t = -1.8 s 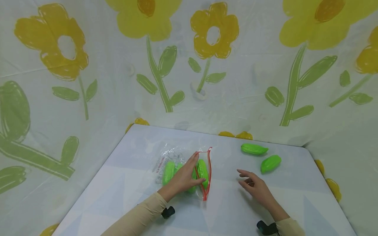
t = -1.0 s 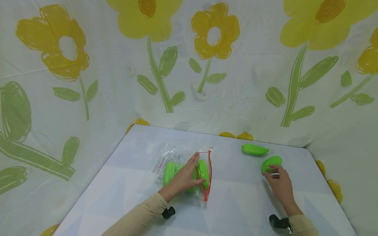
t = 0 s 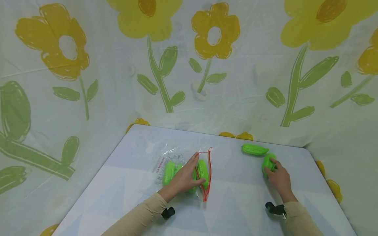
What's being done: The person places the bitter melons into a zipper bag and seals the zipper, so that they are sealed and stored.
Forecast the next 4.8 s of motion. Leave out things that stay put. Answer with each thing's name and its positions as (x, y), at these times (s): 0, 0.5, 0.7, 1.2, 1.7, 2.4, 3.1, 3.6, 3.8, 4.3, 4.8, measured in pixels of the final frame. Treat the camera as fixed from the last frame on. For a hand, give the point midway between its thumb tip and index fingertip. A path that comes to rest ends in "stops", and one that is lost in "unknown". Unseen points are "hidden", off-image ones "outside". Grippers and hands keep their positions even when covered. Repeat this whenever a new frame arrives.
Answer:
green bitter melon: (269, 165) (254, 176) (247, 179) (241, 181) (241, 181) (236, 181) (225, 180) (218, 182) (214, 184) (213, 177) (209, 174)
right hand: (269, 164) (253, 177) (245, 180) (239, 180) (240, 180) (235, 181) (226, 182) (217, 184) (214, 187) (213, 179) (208, 177)

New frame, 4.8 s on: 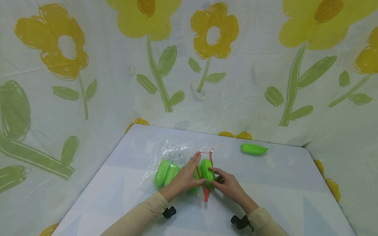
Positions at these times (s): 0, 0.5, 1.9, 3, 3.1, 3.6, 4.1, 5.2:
green bitter melon: (253, 149) (253, 149) (253, 149) (253, 149) (253, 149) (253, 148) (252, 149) (243, 167)
right hand: (207, 176) (204, 176) (220, 178) (247, 161) (249, 158) (256, 152) (255, 151) (244, 172)

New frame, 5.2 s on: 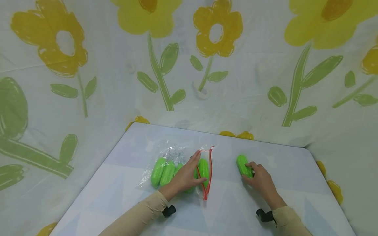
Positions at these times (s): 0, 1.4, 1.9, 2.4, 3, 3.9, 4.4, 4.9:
green bitter melon: (245, 168) (238, 178) (234, 175) (227, 175) (222, 174) (218, 179) (215, 168) (211, 165)
right hand: (245, 172) (237, 182) (233, 180) (227, 181) (221, 180) (218, 185) (215, 173) (211, 167)

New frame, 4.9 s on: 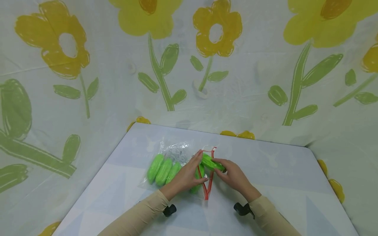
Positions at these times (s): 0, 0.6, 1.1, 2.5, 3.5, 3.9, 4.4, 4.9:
green bitter melon: (212, 164) (211, 167) (207, 165) (198, 160) (193, 158) stops
right hand: (212, 167) (211, 169) (214, 170) (211, 167) (208, 171) (210, 171) (216, 171) (220, 171)

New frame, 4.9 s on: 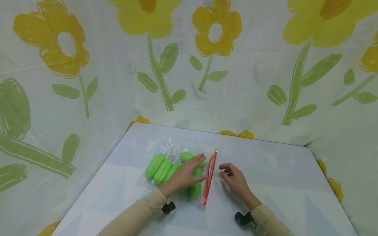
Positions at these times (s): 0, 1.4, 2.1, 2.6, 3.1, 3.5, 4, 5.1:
left hand: (206, 168) (212, 145) stops
right hand: (219, 170) (216, 151) (214, 152) (214, 151) (214, 151) (212, 155) (212, 156) (210, 158)

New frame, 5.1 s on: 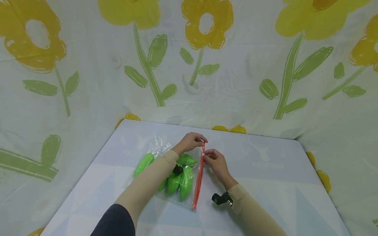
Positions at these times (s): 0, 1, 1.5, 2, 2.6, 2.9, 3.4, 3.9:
left hand: (205, 144) (203, 142) (202, 140) stops
right hand: (202, 155) (202, 164) (201, 176) (203, 189) (204, 195) (205, 196) (204, 193) (204, 175)

